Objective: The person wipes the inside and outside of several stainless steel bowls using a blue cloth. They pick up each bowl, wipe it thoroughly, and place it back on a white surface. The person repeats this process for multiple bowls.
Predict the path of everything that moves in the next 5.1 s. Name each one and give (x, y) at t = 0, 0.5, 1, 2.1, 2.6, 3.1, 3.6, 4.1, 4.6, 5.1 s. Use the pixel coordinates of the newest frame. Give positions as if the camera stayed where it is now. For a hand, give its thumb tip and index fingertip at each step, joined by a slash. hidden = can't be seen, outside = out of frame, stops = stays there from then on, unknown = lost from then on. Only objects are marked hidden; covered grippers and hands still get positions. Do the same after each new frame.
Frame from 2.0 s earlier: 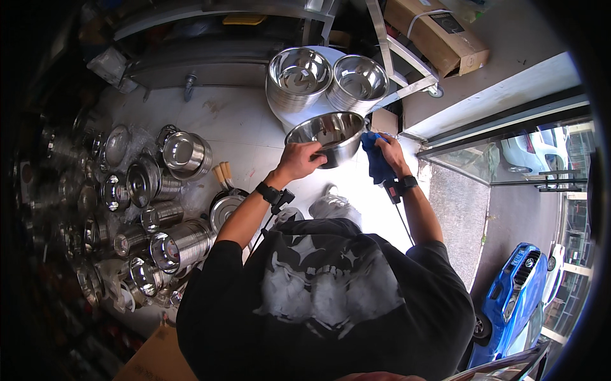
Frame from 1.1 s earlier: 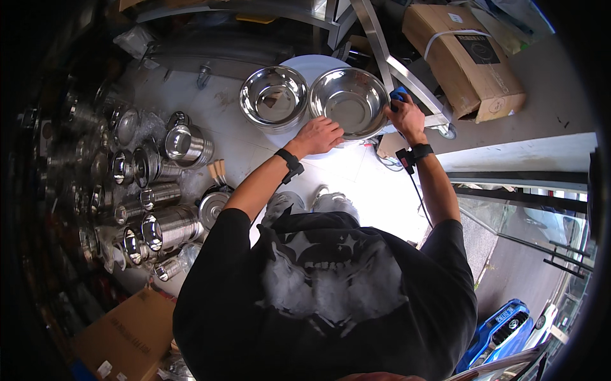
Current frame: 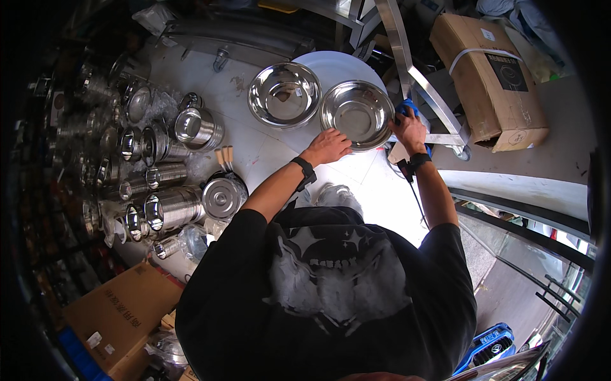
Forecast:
blue cloth: (407, 109) (405, 116) (403, 141) (305, 152) (314, 148) (308, 165) (329, 197) (269, 158) (258, 177) (267, 168)
stainless steel bowl: (284, 94) (284, 94) (284, 94) (282, 95) (285, 93) (271, 103) (272, 150) (287, 160) (264, 159) (259, 173)
left hand: (350, 151)/(346, 146) (348, 152)/(346, 144) (338, 155)/(344, 141) (267, 99)/(261, 94) (266, 96)/(262, 90) (253, 113)/(250, 98) (259, 163)/(264, 162) (255, 161)/(272, 155) (239, 163)/(249, 150) (242, 163)/(246, 148)
right hand: (390, 122)/(396, 116) (391, 122)/(398, 122) (392, 120)/(402, 123) (311, 121)/(312, 132) (311, 118)/(319, 125) (307, 132)/(316, 139) (324, 184)/(328, 170) (263, 149)/(268, 133) (251, 181)/(248, 165) (279, 182)/(264, 168)

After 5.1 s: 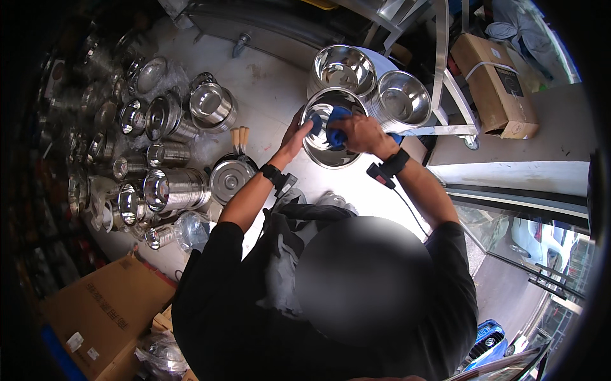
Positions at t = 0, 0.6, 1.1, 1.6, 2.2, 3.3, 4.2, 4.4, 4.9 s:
blue cloth: (337, 127) (353, 131) (330, 139) (360, 154) (362, 147) (372, 105) (386, 123) (371, 146) (347, 146)
stainless steel bowl: (335, 128) (338, 119) (342, 119) (317, 105) (336, 101) (333, 79) (354, 108) (366, 111) (367, 86)
left hand: (310, 120)/(310, 109) (313, 120)/(307, 97) (316, 122)/(311, 99) (294, 113)/(282, 93) (315, 121)/(297, 107) (336, 107)/(329, 103) (340, 129)/(332, 123) (344, 131)/(344, 121) (359, 125)/(347, 120)
right hand: (349, 140)/(333, 127) (357, 142)/(349, 132) (336, 146)/(325, 132) (366, 161)/(351, 145) (364, 122)/(365, 117) (367, 111)/(384, 96) (396, 90)/(383, 87) (397, 101)/(376, 98) (362, 111)/(342, 110)

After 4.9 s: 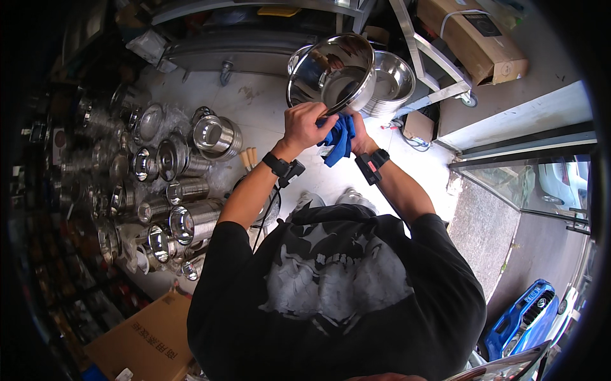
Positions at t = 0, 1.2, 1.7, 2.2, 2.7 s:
blue cloth: (339, 139) (365, 148) (393, 156) (427, 153) (430, 76)
stainless steel bowl: (331, 76) (338, 103) (332, 110) (390, 104) (386, 73)
left hand: (336, 115)/(323, 114) (329, 144)/(323, 143) (322, 148)/(317, 145) (369, 131)/(356, 88) (366, 88)/(346, 73)
right hand: (343, 101)/(323, 106) (382, 106)/(363, 104) (399, 140)/(393, 135) (424, 119)/(426, 124) (419, 77)/(424, 84)

